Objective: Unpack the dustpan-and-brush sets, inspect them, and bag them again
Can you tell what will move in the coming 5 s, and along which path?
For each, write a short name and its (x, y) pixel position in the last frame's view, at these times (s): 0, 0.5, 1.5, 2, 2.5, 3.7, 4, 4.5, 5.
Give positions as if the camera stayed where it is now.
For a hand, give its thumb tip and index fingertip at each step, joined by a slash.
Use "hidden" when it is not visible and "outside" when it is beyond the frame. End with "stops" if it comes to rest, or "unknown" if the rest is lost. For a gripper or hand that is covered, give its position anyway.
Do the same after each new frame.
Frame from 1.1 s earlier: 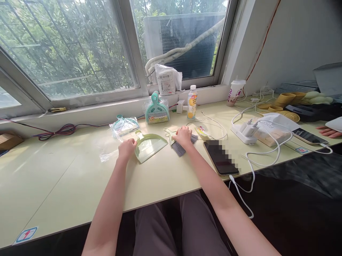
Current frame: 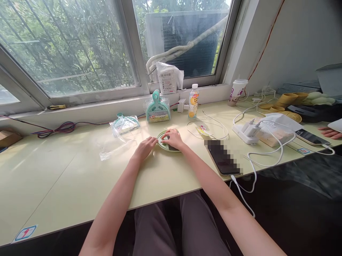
light green dustpan: (166, 144) (166, 143) (156, 136) (157, 136) (157, 137) (158, 137) (163, 140) (162, 141) (155, 132)
light green brush with gray bristles: (170, 142) (171, 141) (157, 138) (158, 139) (158, 139) (159, 140) (160, 145) (161, 144) (156, 134)
colorful paper label: (204, 132) (204, 132) (204, 134) (202, 136) (193, 134) (181, 127) (161, 146) (162, 148) (160, 137)
left hand: (152, 143)/(158, 144) (152, 145)/(157, 146) (149, 135)/(149, 131) (151, 136)/(150, 132) (151, 136)/(151, 132) (153, 136)/(153, 133) (157, 137)/(159, 136) (157, 141)/(158, 134) (151, 135)/(148, 128)
right hand: (161, 141)/(162, 140) (162, 143)/(162, 141) (187, 130)/(190, 126) (191, 130)/(188, 129) (190, 129)/(188, 127) (176, 121)/(175, 118) (155, 141)/(150, 134) (157, 139)/(155, 127) (159, 134)/(160, 132)

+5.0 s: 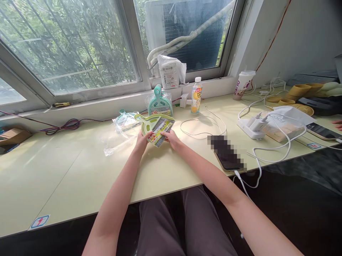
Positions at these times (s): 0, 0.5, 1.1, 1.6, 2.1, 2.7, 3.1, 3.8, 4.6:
light green dustpan: (157, 127) (157, 127) (159, 126) (158, 129) (157, 133) (157, 130) (158, 124) (160, 121) (165, 118)
light green brush with gray bristles: (158, 130) (158, 129) (161, 129) (159, 130) (158, 134) (158, 132) (160, 126) (162, 124) (166, 123)
colorful paper label: (162, 133) (162, 133) (164, 131) (164, 132) (162, 136) (160, 133) (162, 128) (165, 128) (167, 128)
clear plastic bag: (119, 145) (119, 145) (108, 145) (113, 143) (120, 140) (139, 118) (146, 110) (156, 114) (161, 113)
left hand: (153, 131)/(150, 124) (155, 132)/(151, 125) (126, 140)/(126, 135) (131, 139)/(128, 132) (128, 136)/(129, 128) (143, 129)/(139, 120) (142, 127)/(130, 120) (159, 131)/(155, 124) (162, 133)/(152, 121)
right hand: (161, 130)/(162, 127) (161, 131)/(161, 130) (163, 130)/(165, 129) (162, 132)/(163, 130) (162, 135)/(161, 133) (159, 134)/(160, 132) (161, 130)/(163, 128) (163, 129)/(165, 128) (173, 119)/(171, 122)

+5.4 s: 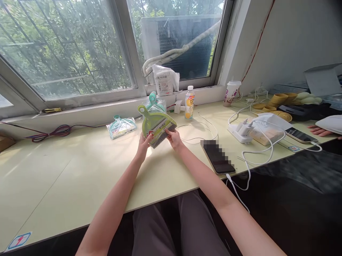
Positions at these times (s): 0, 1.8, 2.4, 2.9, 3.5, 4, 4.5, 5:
light green dustpan: (157, 124) hidden (149, 134) (154, 136) (151, 129) (147, 131) (118, 126) (120, 126)
light green brush with gray bristles: (159, 128) hidden (151, 136) (155, 138) (152, 132) (147, 134) (119, 128) (121, 127)
colorful paper label: (161, 132) hidden (152, 139) (156, 140) (152, 134) (147, 138) (120, 131) (122, 129)
clear plastic bag: (157, 122) hidden (150, 135) (154, 136) (151, 129) (147, 132) (118, 126) (120, 127)
right hand: (165, 128)/(167, 127) (165, 133)/(157, 130) (164, 131)/(165, 132) (166, 135)/(166, 130) (163, 130)/(166, 124) (159, 138)/(162, 126) (160, 139)/(154, 133) (162, 136)/(157, 134)

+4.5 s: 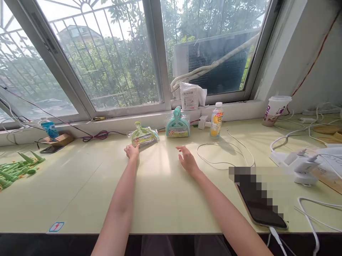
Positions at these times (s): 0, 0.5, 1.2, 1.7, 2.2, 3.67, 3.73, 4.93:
teal dustpan: (177, 126) (177, 126) (178, 123) (186, 130) (167, 141) (182, 141) (180, 142) (174, 158)
teal brush with blue bristles: (178, 129) (178, 129) (178, 126) (185, 133) (166, 143) (182, 142) (181, 142) (175, 159)
colorful paper label: (178, 134) (178, 134) (178, 131) (185, 139) (169, 148) (188, 145) (186, 146) (226, 156)
clear plastic bag: (177, 125) (177, 125) (178, 122) (184, 129) (164, 140) (130, 150) (129, 150) (125, 160)
left hand: (140, 145)/(136, 146) (141, 140)/(133, 136) (171, 129)/(163, 123) (176, 135)/(172, 136) (160, 148)/(156, 147) unknown
right hand: (181, 156)/(175, 149) (183, 153)/(178, 149) (184, 153)/(177, 151) (182, 152)/(177, 151) (172, 155)/(171, 152) (189, 147)/(193, 143) (187, 147)/(192, 144) (179, 149)/(179, 150)

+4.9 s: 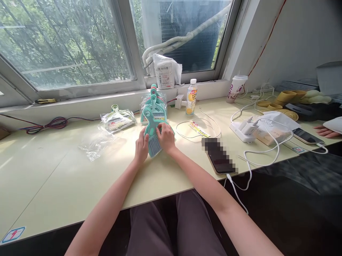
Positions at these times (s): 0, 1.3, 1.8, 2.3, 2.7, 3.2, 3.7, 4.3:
teal dustpan: (152, 137) (139, 158) (139, 158) (139, 158) (139, 158) (139, 158) (135, 156) (143, 149)
teal brush with blue bristles: (153, 139) (173, 150) (173, 150) (173, 150) (173, 150) (173, 150) (174, 146) (168, 133)
bagged teal dustpan-and-brush set: (154, 111) (151, 122) (153, 109) (154, 105) stops
left hand: (148, 134)/(148, 128) (139, 134)/(139, 135) (152, 126)/(151, 119) (155, 119)/(153, 112) (151, 116)/(151, 111) (146, 117)/(146, 112) (136, 145)/(130, 140) (136, 139)/(131, 144)
right hand: (156, 128)/(156, 129) (161, 128)/(167, 126) (167, 118)/(167, 113) (165, 113)/(165, 108) (166, 111)/(167, 110) (167, 110)/(171, 108) (157, 136)/(163, 133) (163, 128)/(163, 127)

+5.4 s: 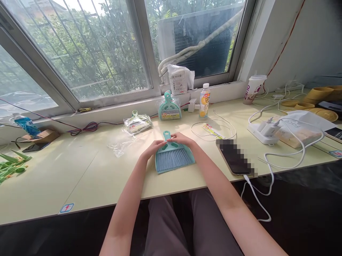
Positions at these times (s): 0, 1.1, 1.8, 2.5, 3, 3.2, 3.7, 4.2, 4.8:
teal dustpan: (173, 154) (167, 139) (160, 133) (157, 131) (161, 131) (160, 133) (157, 139) (157, 134) (159, 134)
teal brush with blue bristles: (173, 155) (167, 142) (162, 135) (159, 133) (163, 132) (162, 134) (160, 139) (160, 134) (161, 134)
colorful paper label: (213, 132) (213, 134) (175, 126) (162, 134) (166, 133) (165, 135) (162, 141) (162, 136) (163, 135)
clear plastic bag: (121, 146) (121, 146) (121, 146) (121, 146) (121, 146) (120, 150) (123, 143) (126, 130) (137, 120)
left hand: (168, 143)/(168, 146) (159, 136)/(161, 137) (152, 133)/(156, 132) (155, 135)/(152, 131) (142, 134)/(141, 131) (138, 139)/(137, 140) (133, 148)/(136, 144) (134, 145)/(135, 133) (140, 141)/(145, 128)
right hand: (165, 142)/(169, 143) (202, 130)/(202, 128) (177, 126)/(174, 126) (166, 134)/(171, 126) (168, 134)/(169, 132) (167, 135)/(169, 133) (164, 139)/(165, 136) (165, 135)/(166, 132) (165, 135)/(167, 133)

